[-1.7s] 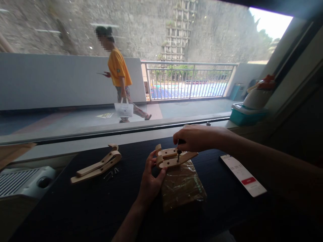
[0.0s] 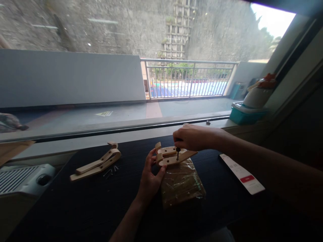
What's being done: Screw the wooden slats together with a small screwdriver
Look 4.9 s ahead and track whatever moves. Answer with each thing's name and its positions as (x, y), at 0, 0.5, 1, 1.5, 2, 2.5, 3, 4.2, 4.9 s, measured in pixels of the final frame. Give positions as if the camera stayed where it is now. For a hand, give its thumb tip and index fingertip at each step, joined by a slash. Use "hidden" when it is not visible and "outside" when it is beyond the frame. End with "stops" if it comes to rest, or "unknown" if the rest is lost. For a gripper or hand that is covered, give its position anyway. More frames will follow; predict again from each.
curved wooden slat assembly: (172, 157) (172, 157) (172, 156) (172, 157) (179, 155) (182, 152) (182, 152) (173, 156) (172, 156)
left hand: (166, 165)/(155, 150) (166, 165)/(157, 151) (165, 165)/(156, 150) (166, 165)/(155, 150) (181, 153)/(170, 132) (180, 151)/(171, 134) (180, 151)/(170, 133) (163, 162)/(159, 153) (164, 165)/(160, 155)
right hand: (176, 145)/(179, 147) (180, 147)/(179, 149) (178, 148)/(176, 146) (181, 146)/(181, 145) (178, 145)/(179, 145) (244, 166)/(234, 156) (241, 158)/(232, 150) (186, 149)/(182, 152) (181, 148)/(180, 150)

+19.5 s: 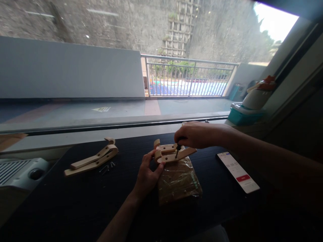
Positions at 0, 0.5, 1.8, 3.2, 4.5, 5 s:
right hand: (182, 144)/(178, 146) (183, 144)/(179, 146) (184, 143)/(178, 146) (182, 145)/(178, 149) (181, 145)/(177, 148) (175, 142)/(177, 143)

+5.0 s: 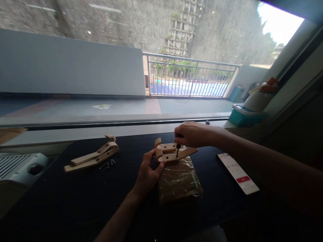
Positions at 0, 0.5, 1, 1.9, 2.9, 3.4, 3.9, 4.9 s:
small black screwdriver: (178, 145) (180, 145) (180, 148) (180, 147) (182, 152) (181, 152) (181, 152) (184, 151)
left hand: (164, 161)/(159, 149) (164, 161)/(159, 149) (164, 161)/(159, 150) (164, 161)/(159, 150) (166, 164)/(162, 152) (168, 166)/(163, 154) stops
right hand: (177, 141)/(179, 143) (180, 142)/(183, 145) (183, 145)/(181, 150) (183, 145)/(182, 148) (188, 151)/(187, 155) (184, 152)/(189, 154) (188, 151)/(189, 155) (187, 149)/(187, 150)

